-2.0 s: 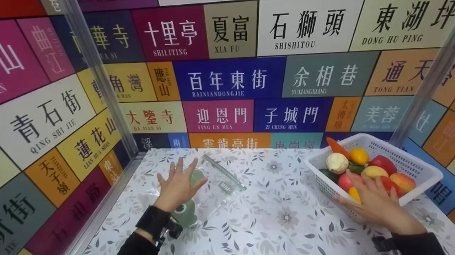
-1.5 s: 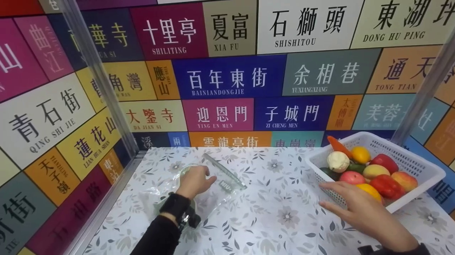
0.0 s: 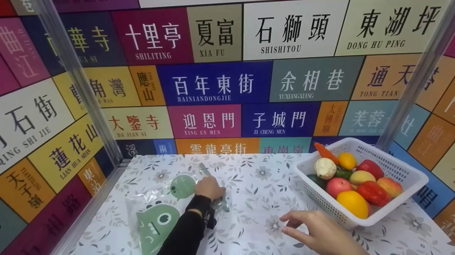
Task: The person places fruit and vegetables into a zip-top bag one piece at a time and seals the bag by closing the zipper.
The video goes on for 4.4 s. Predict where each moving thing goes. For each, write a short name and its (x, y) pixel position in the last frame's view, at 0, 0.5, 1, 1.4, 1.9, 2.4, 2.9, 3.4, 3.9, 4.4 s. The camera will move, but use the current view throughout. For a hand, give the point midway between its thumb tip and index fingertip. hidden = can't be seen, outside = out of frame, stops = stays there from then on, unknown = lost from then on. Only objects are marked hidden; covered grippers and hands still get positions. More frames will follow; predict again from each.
clear zip-top bag with green print: (176, 205) (180, 205) (203, 201) (211, 203) (210, 201) (221, 200) (224, 203) (222, 203) (214, 204) (213, 205)
left hand: (224, 187) (226, 192) (243, 202) (253, 213) (246, 207) (218, 185) (223, 193) (218, 187) stops
right hand: (285, 225) (276, 217) (259, 198) (254, 200) (255, 200) (263, 206) (259, 208) (268, 203) (323, 193) (330, 198)

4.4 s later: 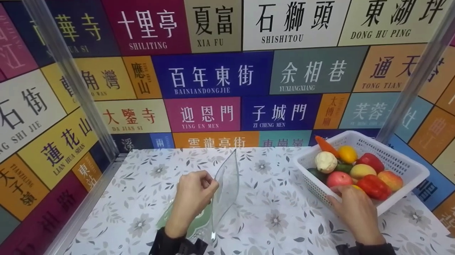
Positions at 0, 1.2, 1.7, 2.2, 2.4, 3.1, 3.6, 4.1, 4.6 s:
clear zip-top bag with green print: (213, 201) (218, 207) (217, 207) (216, 208) (216, 208) (216, 215) (213, 215) (216, 218) (215, 221)
white plastic produce basket: (360, 175) (325, 195) stops
large orange: (358, 190) (358, 190) (300, 221) (299, 221) (301, 218) (256, 195) (260, 197) (250, 198) (245, 205)
left hand: (218, 181) (227, 186) (227, 186) (226, 186) (225, 187) (229, 190) (226, 188) (230, 190) (235, 191)
right hand: (332, 192) (285, 206) (299, 214) (300, 212) (301, 207) (263, 186) (262, 187) (255, 188) (248, 198)

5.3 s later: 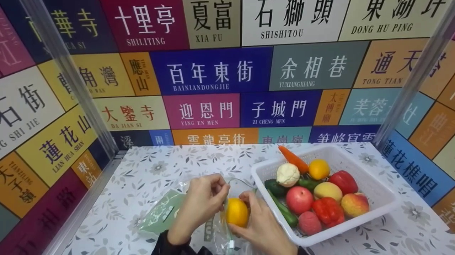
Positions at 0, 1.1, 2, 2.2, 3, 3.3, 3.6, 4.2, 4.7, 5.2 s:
clear zip-top bag with green print: (210, 222) (211, 210) (207, 180) (207, 179) (222, 199) (222, 199) stops
large orange: (237, 213) (209, 209) (200, 217) (207, 218) hidden hidden hidden hidden hidden hidden
left hand: (233, 187) (222, 179) (183, 138) (172, 127) (228, 163) (231, 171) (235, 175) stops
right hand: (239, 208) (254, 218) (260, 162) (256, 156) (259, 187) (271, 195) (272, 199) (295, 183) (303, 172) (291, 166)

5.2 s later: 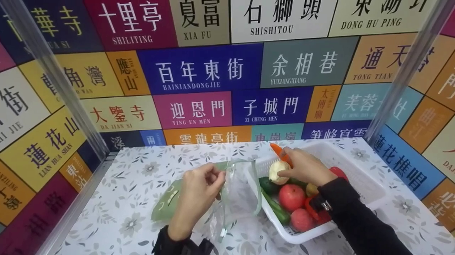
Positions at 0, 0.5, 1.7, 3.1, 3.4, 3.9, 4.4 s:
clear zip-top bag with green print: (217, 200) (215, 189) (215, 190) stops
white plastic produce basket: (316, 188) (316, 188) (316, 188) (316, 188) (316, 188) (316, 185) (310, 174)
small white cauliflower: (279, 172) (278, 172) (265, 164) (206, 198) hidden hidden hidden
left hand: (228, 173) (228, 156) (226, 159) (222, 159) stops
right hand: (283, 164) (278, 168) (274, 162) (248, 182) (267, 196) (267, 210) (273, 186)

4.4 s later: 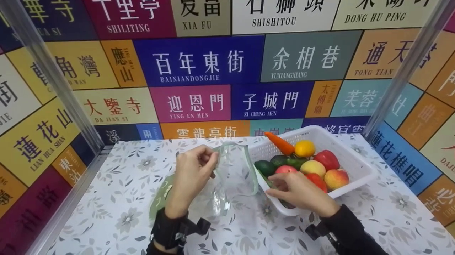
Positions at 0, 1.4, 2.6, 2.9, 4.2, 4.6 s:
red bell pepper: (317, 183) (308, 182) (277, 166) (259, 169) (199, 200) (199, 200)
right hand: (272, 181) (311, 179) (285, 157) (268, 162) (237, 178) (248, 173)

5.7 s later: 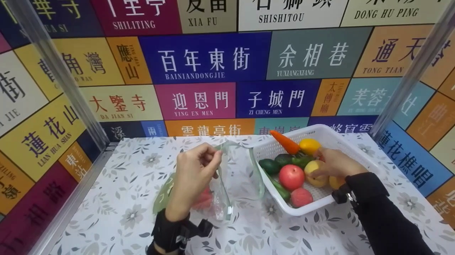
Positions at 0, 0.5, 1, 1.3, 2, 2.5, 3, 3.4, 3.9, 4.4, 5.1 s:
pale yellow apple: (316, 174) (317, 174) (316, 173) (316, 174) (313, 160) (301, 151) (274, 159) (262, 167) (242, 177) (235, 178) (212, 201)
right hand: (314, 164) (319, 167) (318, 170) (317, 170) (319, 153) (310, 144) (288, 153) (276, 162) (254, 173) (242, 174) (239, 176)

